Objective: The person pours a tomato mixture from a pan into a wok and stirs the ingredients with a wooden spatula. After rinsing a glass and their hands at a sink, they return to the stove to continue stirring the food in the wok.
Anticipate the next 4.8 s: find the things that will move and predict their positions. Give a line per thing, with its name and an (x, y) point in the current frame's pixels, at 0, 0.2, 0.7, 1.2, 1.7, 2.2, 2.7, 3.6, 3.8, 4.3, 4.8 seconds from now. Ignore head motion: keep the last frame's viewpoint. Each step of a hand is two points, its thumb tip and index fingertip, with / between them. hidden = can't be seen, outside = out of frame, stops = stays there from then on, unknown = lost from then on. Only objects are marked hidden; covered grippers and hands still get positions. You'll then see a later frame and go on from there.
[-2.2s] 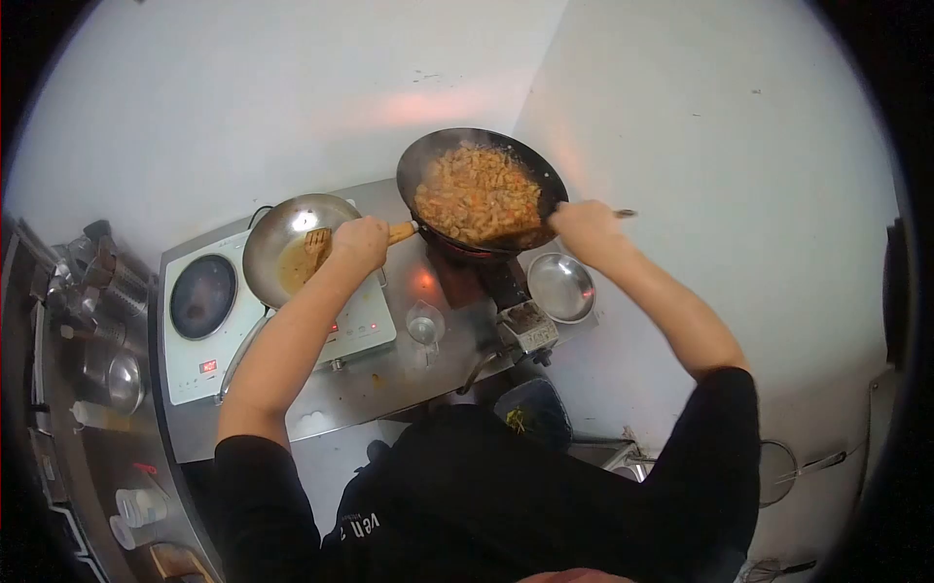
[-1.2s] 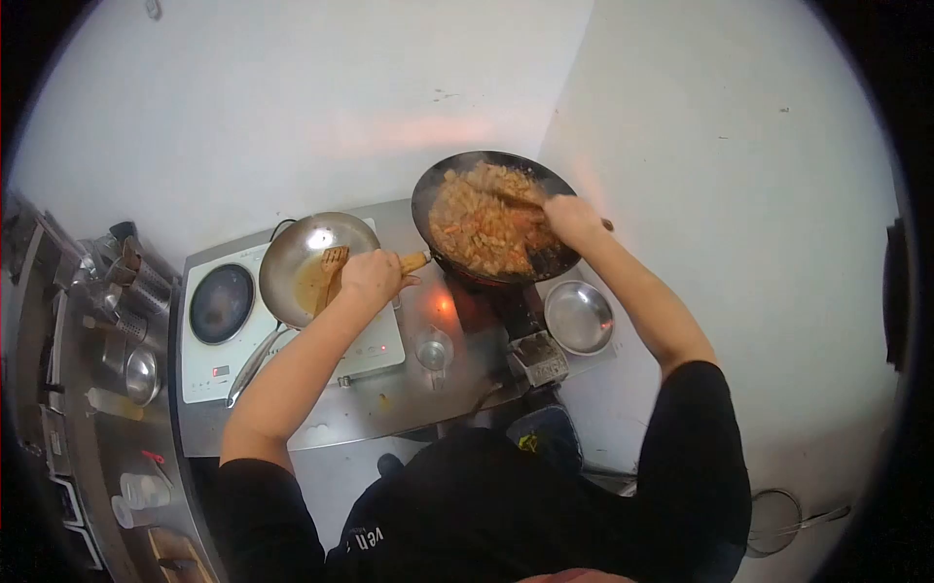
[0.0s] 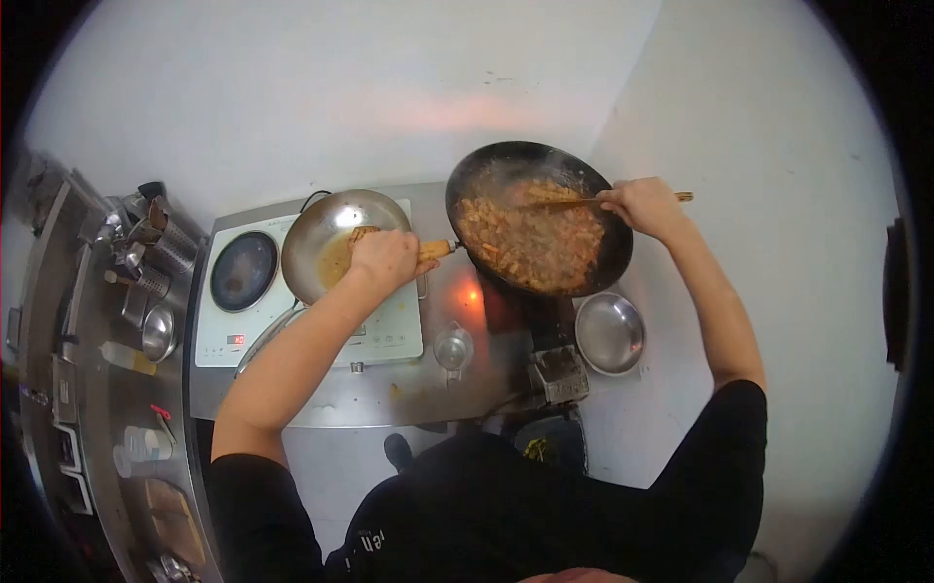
long solid wooden spatula: (601, 201) (605, 253) (529, 234) (583, 272) (587, 215) (615, 221) (622, 228) (612, 238) (617, 216) (594, 245) (592, 199)
right hand: (609, 203)/(608, 199) (626, 252)/(625, 250) (536, 251)/(539, 251) (593, 278)/(595, 282) (594, 214)/(594, 216) (619, 221)/(622, 222) (615, 225)/(622, 224) (630, 239)/(624, 238) (630, 217)/(631, 220) (606, 245)/(609, 248) (590, 183)/(590, 187)

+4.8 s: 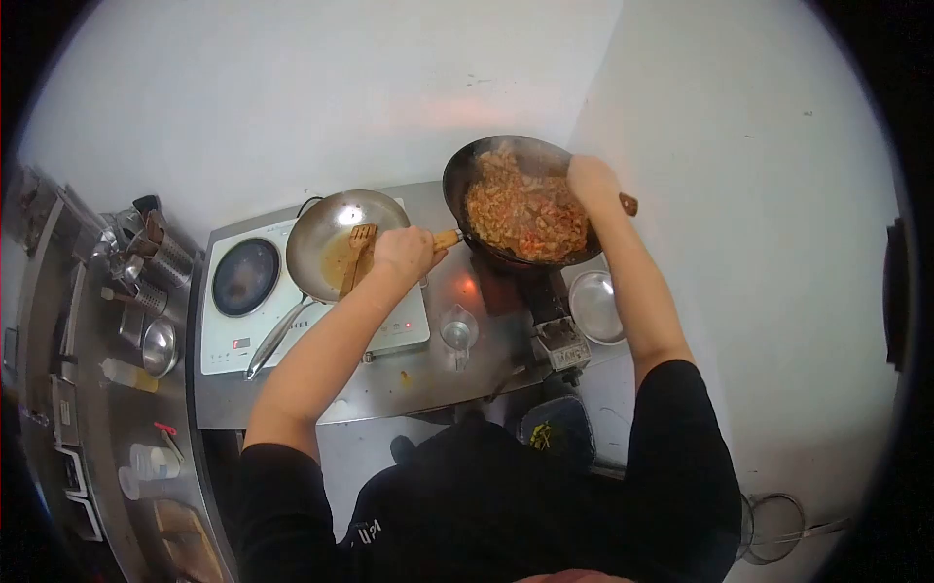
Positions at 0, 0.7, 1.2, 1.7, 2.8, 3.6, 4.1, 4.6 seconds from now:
long solid wooden spatula: (575, 178) (573, 204) (607, 209) (627, 219) (579, 174) (593, 225) (535, 226) (557, 171)
right hand: (572, 164)/(572, 168) (582, 205)/(582, 207) (626, 209)/(628, 211) (640, 217)/(643, 221) (579, 170)/(579, 169) (611, 220)/(606, 218) (539, 232)/(541, 233) (559, 177)/(562, 179)

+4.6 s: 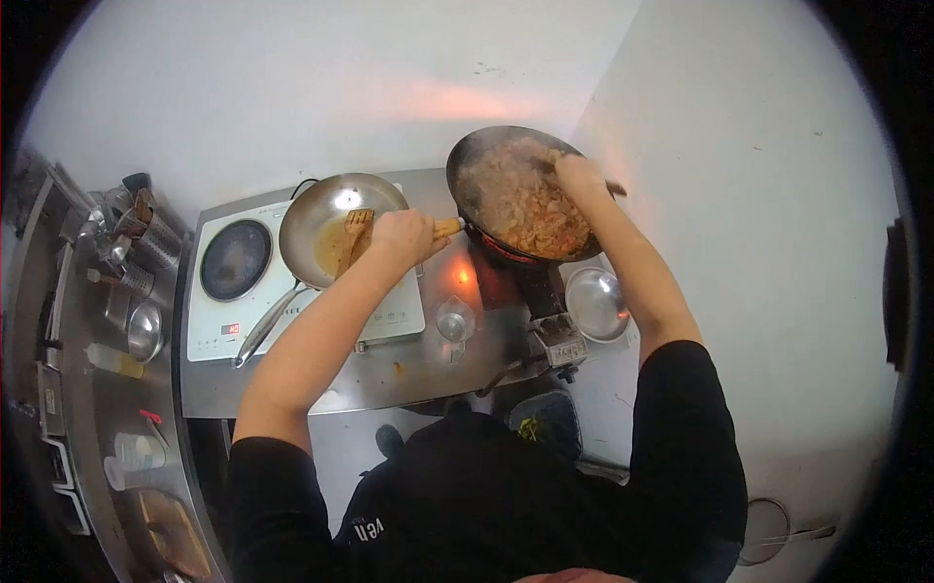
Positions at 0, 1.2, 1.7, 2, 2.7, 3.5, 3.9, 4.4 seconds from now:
long solid wooden spatula: (565, 166) (623, 179) (587, 186) (605, 157) (590, 207) (620, 230) (620, 204) (606, 213)
left hand: (451, 239)/(418, 232) (456, 243)/(423, 239) (449, 239)/(420, 231) (454, 239)/(417, 231) (429, 248)/(422, 235) (458, 257)/(433, 246) (429, 267)/(416, 263) (407, 309)/(393, 301)
right hand: (567, 173)/(570, 174) (630, 183)/(630, 184) (585, 182)/(588, 183) (610, 156)/(612, 155) (601, 209)/(603, 212) (628, 221)/(632, 226) (628, 202)/(635, 206) (599, 214)/(594, 213)

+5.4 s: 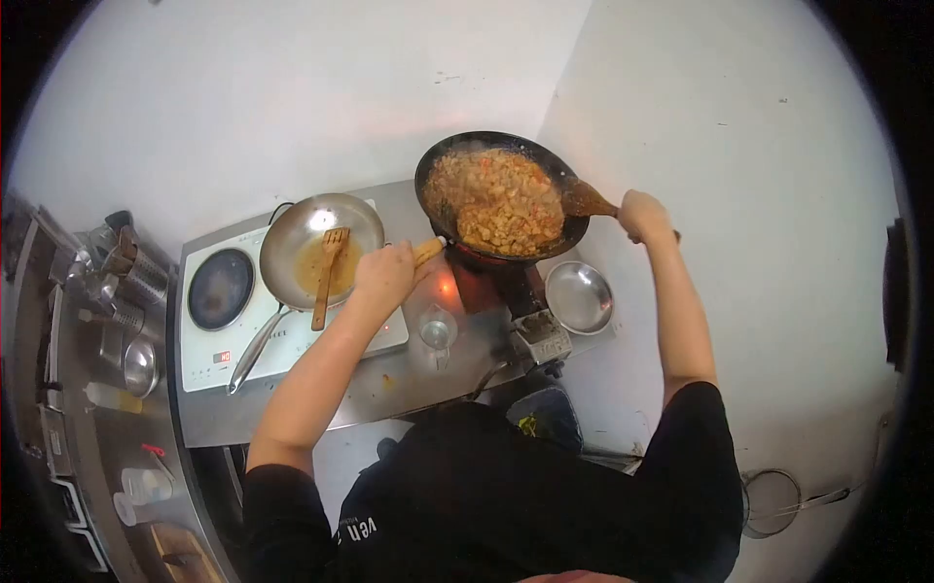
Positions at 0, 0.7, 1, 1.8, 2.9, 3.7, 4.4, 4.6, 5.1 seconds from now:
long solid wooden spatula: (616, 213) (523, 162) (545, 191) (600, 238) (566, 200) (585, 181) (572, 176) (566, 153) (586, 196)
right hand: (629, 213)/(629, 221) (524, 162)/(520, 159) (558, 192)/(545, 188) (607, 231)/(610, 233) (579, 202)/(581, 204) (595, 181)/(596, 184) (576, 174)/(580, 172) (566, 151)/(571, 149) (600, 195)/(598, 193)

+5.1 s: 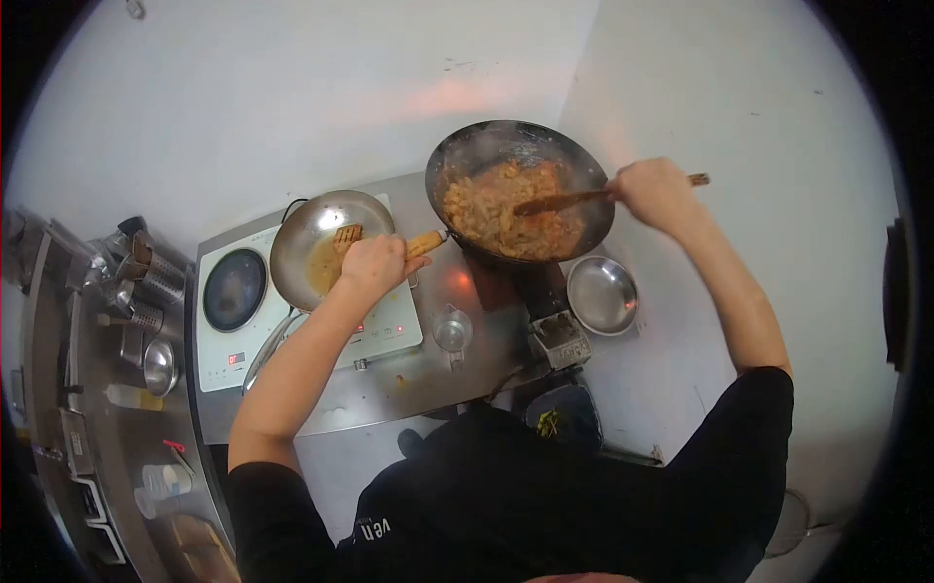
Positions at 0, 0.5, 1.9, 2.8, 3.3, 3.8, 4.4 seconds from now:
long solid wooden spatula: (607, 194) (522, 217) (565, 175) (612, 193) (570, 166) (593, 199) (612, 177)
right hand: (622, 192)/(620, 190) (535, 217)/(536, 218) (572, 175)/(577, 179) (621, 195)/(624, 196) (580, 166)/(581, 167) (607, 205)/(608, 207) (622, 174)/(623, 177)

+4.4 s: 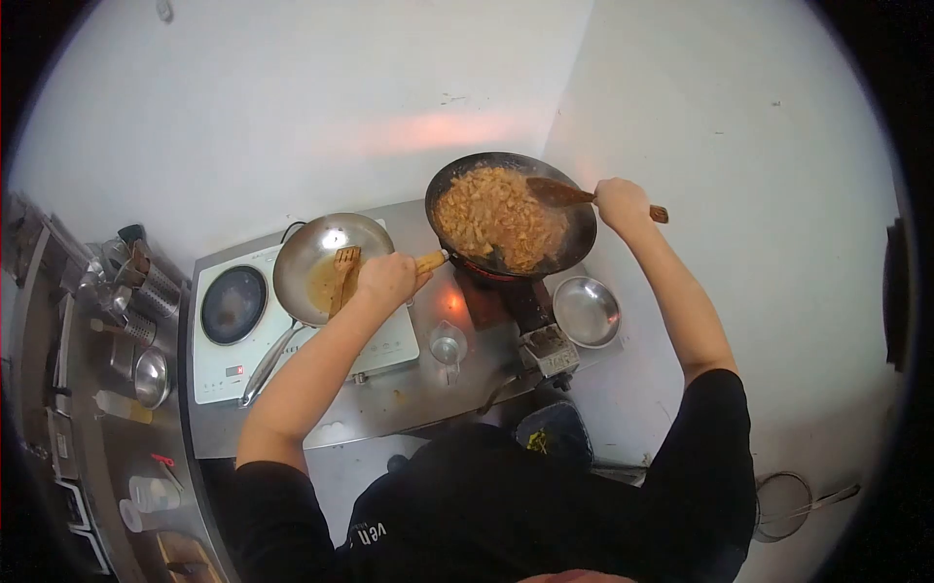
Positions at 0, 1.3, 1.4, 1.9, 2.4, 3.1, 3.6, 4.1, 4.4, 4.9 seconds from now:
long solid wooden spatula: (593, 198) (566, 192) (583, 220) (542, 194) (574, 223) (551, 259) (572, 226) (617, 219) (577, 198) (532, 187)
right hand: (601, 194)/(602, 197) (583, 189)/(581, 189) (604, 216)/(604, 218) (548, 199)/(551, 200) (582, 224)/(584, 226) (560, 259)/(564, 260) (587, 224)/(588, 225) (630, 222)/(631, 227) (580, 192)/(585, 197) (532, 194)/(532, 191)

